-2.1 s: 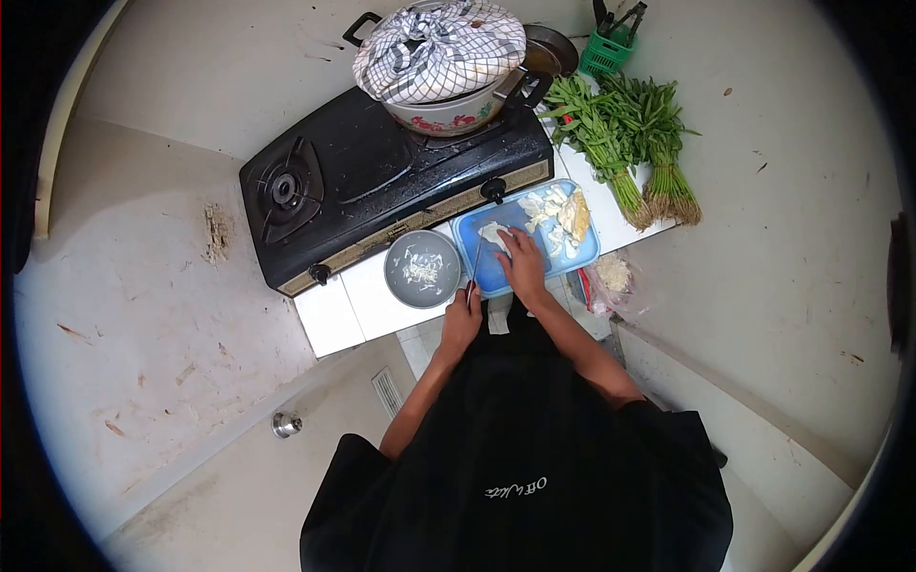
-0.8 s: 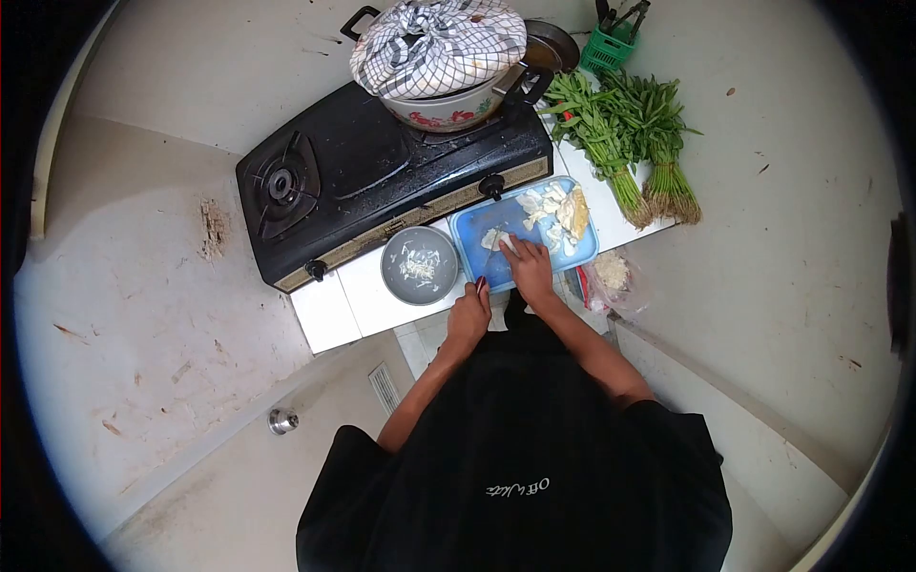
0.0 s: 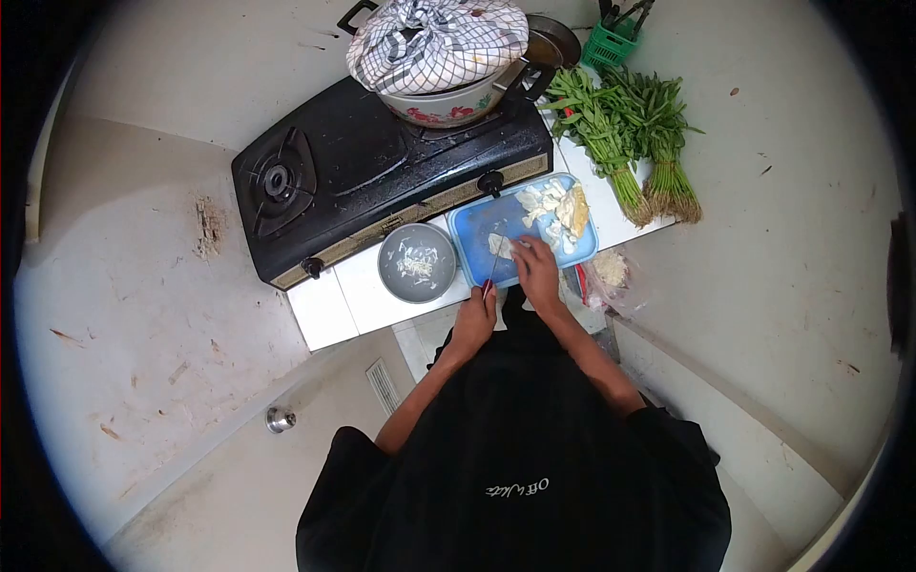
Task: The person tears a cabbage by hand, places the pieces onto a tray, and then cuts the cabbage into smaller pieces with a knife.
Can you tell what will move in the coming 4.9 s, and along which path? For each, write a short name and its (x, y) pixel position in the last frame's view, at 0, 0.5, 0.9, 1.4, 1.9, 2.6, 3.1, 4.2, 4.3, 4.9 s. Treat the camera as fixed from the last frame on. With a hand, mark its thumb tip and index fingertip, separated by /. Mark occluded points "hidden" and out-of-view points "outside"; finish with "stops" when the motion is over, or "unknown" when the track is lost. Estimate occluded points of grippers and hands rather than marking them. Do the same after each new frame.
pale cabbage leaf fragment: hidden (515, 249) (515, 249) (515, 250) (519, 249) (516, 247) (547, 239) hidden hidden hidden
left hand: (492, 292)/(482, 294) (496, 294)/(484, 296) (499, 295)/(487, 299) (505, 278)/(490, 282) (498, 281)/(486, 285) (490, 294)/(479, 295) (479, 289)/(470, 295) (493, 283)/(483, 293) (491, 283)/(481, 290) (478, 291)/(469, 297)
right hand: (516, 256)/(516, 242) (513, 260)/(510, 248) (513, 260)/(511, 250) (514, 262)/(513, 251) (524, 262)/(530, 249) (536, 256)/(531, 245) (547, 247)/(547, 237) (507, 249)/(502, 237) (505, 256)/(500, 244) (499, 243)/(497, 240)

